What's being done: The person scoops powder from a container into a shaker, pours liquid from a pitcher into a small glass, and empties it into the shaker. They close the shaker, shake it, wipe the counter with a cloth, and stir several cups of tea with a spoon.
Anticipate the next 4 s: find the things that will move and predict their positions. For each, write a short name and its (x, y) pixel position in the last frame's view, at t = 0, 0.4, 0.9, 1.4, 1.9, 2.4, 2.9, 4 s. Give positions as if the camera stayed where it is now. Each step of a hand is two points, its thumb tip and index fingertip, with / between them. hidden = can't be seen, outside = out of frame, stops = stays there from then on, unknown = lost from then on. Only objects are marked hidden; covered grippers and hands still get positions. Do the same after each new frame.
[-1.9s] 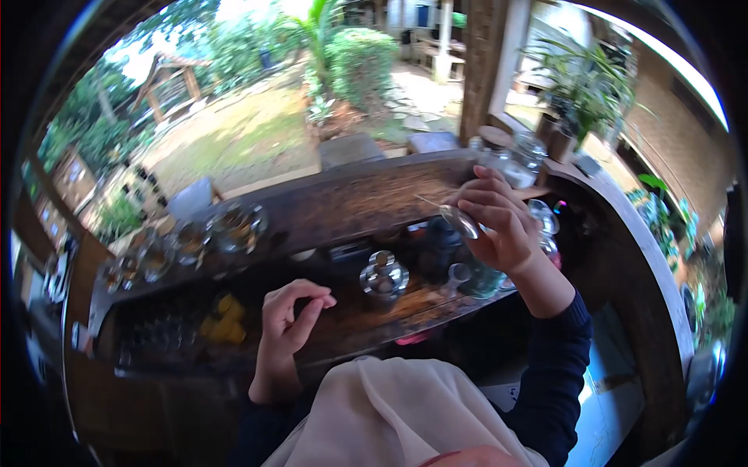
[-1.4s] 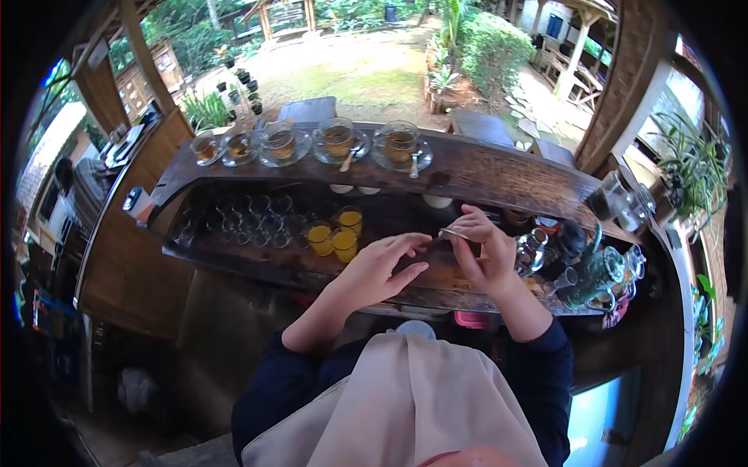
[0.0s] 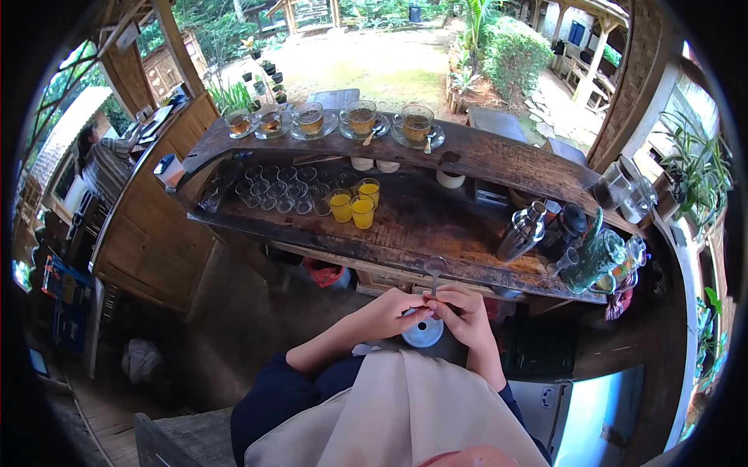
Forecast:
metal teaspoon: (435, 283) (412, 259) (301, 195) (320, 150) (324, 135) stops
left hand: (427, 314)/(429, 312) (404, 297)/(408, 298) (293, 227)/(293, 232) (271, 164)/(274, 157) (293, 117)/(292, 94) (302, 121)/(302, 94) (302, 119)/(302, 96) (260, 136)/(258, 98)
right hand: (431, 308)/(429, 298) (407, 286)/(404, 277) (296, 216)/(294, 212) (309, 164)/(314, 163) (315, 148)/(325, 138) (314, 139)/(323, 132) (315, 136)/(322, 134) (270, 156)/(276, 120)

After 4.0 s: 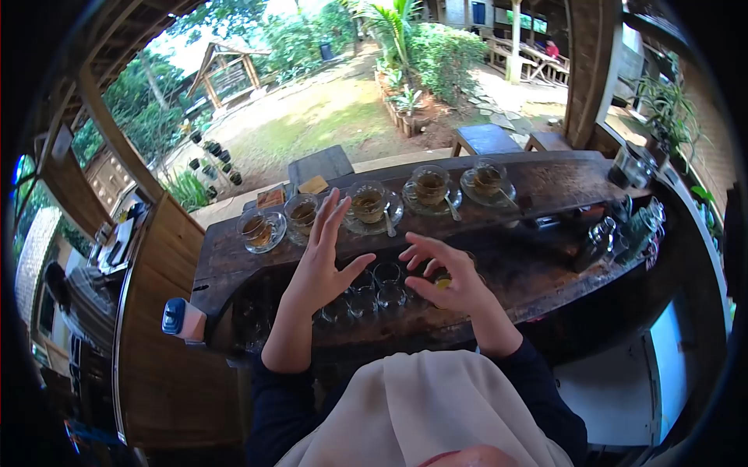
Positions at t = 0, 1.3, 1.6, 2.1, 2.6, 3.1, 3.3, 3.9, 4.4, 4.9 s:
left hand: (372, 258)/(351, 201) (551, 384)/(565, 374) (606, 406)/(617, 398) (620, 397)/(630, 390) (616, 341)/(623, 333) (605, 323)/(609, 312) (617, 309)/(620, 299) (653, 254)/(654, 251) (647, 233)/(646, 232) (650, 231)/(649, 231)
right hand: (411, 284)/(409, 232) (561, 402)/(569, 390) (614, 420)/(624, 410) (632, 402)/(633, 391) (640, 343)/(627, 339) (631, 318)/(621, 316) (640, 309)/(631, 305) (669, 251)/(671, 236) (676, 171)/(678, 168) (668, 151)/(669, 153)

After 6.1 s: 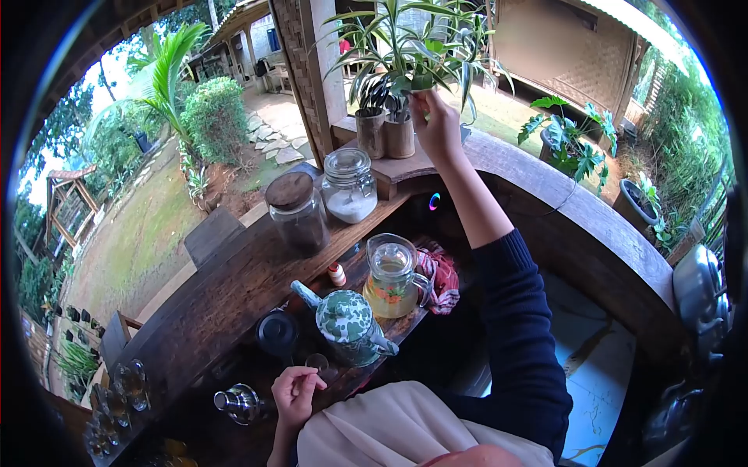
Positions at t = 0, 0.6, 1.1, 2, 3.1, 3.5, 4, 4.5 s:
metal teaspoon: (411, 96) (312, 294) (258, 423) outside hidden hidden outside (121, 464)
left hand: (312, 375)/(313, 371) (294, 421)/(297, 414) (268, 452)/(271, 446) outside unknown
right hand: (412, 101)/(417, 100) (325, 292)/(313, 286) (270, 410)/(265, 405) outside unknown

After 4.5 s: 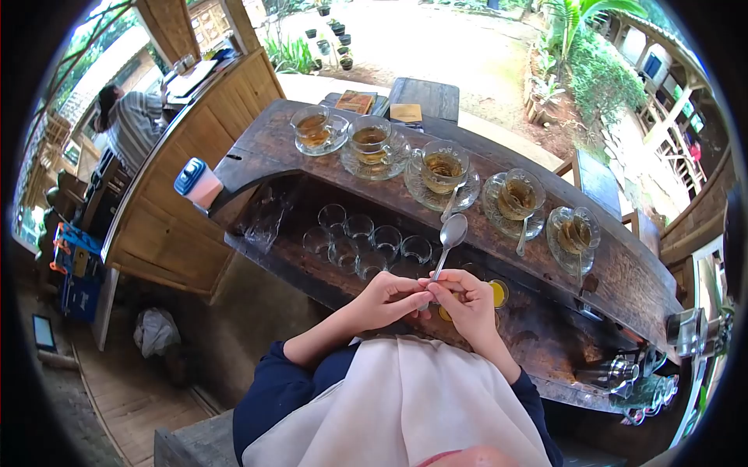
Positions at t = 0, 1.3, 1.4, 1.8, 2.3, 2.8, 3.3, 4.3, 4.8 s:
metal teaspoon: (443, 257) (412, 263) (408, 264) (391, 261) (384, 264) (377, 264) (379, 267) (376, 260) (365, 246)
left hand: (428, 296)/(432, 301) (393, 170)/(396, 158) (390, 170)/(394, 160) (375, 168)/(379, 170) (360, 162)/(360, 164) (350, 157)/(347, 157) (344, 150)/(341, 150) (343, 144)/(343, 143) (336, 155)/(337, 148)
right hand: (433, 288)/(432, 277) (397, 288)/(398, 275) (394, 288)/(395, 275) (377, 287)/(378, 275) (371, 288)/(372, 276) (365, 289)/(365, 276) (368, 289)/(367, 279) (368, 282)/(368, 272) (362, 268)/(365, 255)

